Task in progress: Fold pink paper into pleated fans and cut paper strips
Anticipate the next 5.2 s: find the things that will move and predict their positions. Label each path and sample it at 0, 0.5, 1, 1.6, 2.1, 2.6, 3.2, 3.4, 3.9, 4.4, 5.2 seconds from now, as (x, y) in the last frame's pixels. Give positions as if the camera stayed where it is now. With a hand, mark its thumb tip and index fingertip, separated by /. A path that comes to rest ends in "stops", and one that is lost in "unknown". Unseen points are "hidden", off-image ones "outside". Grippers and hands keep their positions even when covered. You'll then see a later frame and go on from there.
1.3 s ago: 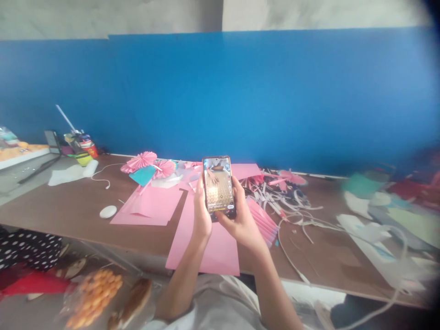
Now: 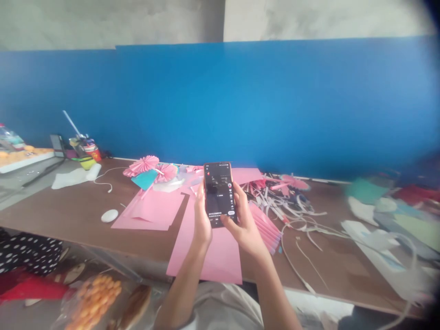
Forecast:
smartphone: (221, 194) (221, 195) (221, 194) (222, 194) (222, 194) (228, 197) stops
left hand: (201, 191)/(207, 174) (203, 191)/(207, 173) (202, 191)/(206, 174) (204, 190)/(207, 174) (203, 190)/(207, 174) (209, 190)/(217, 176) stops
right hand: (222, 214)/(233, 182) (220, 217)/(234, 181) (222, 216)/(235, 181) (223, 215)/(235, 181) (222, 217)/(235, 181) (242, 199)/(242, 191) (238, 200)/(243, 193) (239, 200)/(245, 194) (245, 197)/(245, 193) (244, 197)/(247, 194) (238, 200)/(245, 193)

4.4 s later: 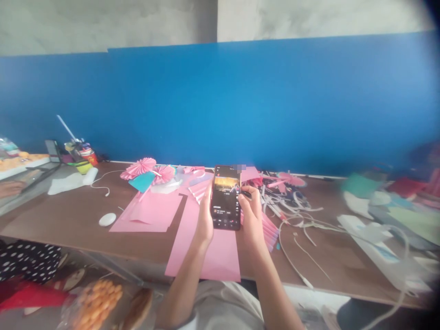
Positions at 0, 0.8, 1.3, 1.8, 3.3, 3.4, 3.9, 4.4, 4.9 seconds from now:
smartphone: (226, 197) (226, 198) (226, 198) (222, 194) (215, 195) (213, 196) (210, 196) (215, 197) (216, 197)
left hand: (208, 188)/(217, 176) (207, 190)/(215, 177) (209, 191)/(216, 178) (203, 189)/(208, 174) (184, 196)/(199, 177) (185, 196)/(199, 177) (188, 195)/(197, 176) (193, 194)/(202, 176) (194, 194)/(203, 176)
right hand: (240, 195)/(243, 192) (234, 199)/(241, 192) (238, 197)/(242, 192) (225, 212)/(236, 182) (221, 219)/(239, 182) (222, 218)/(239, 182) (221, 217)/(216, 206) (228, 213)/(225, 198) (230, 212)/(228, 193)

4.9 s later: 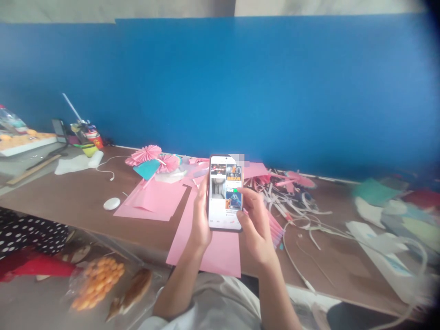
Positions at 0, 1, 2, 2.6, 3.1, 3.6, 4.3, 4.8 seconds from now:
right hand: (240, 210)/(239, 190) (239, 208)/(236, 189) (238, 209)/(231, 197) (240, 209)/(237, 189) (219, 223)/(247, 179) (219, 222)/(242, 179) (240, 205)/(246, 180) (242, 200)/(244, 178)

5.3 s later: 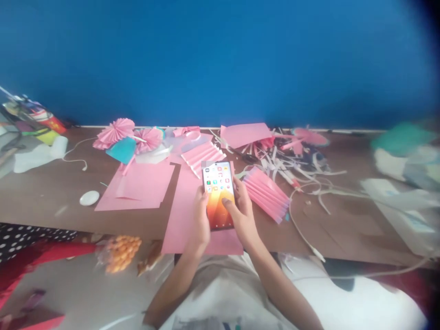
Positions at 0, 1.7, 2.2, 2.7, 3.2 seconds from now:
smartphone: (219, 195) (220, 184) (215, 167) stops

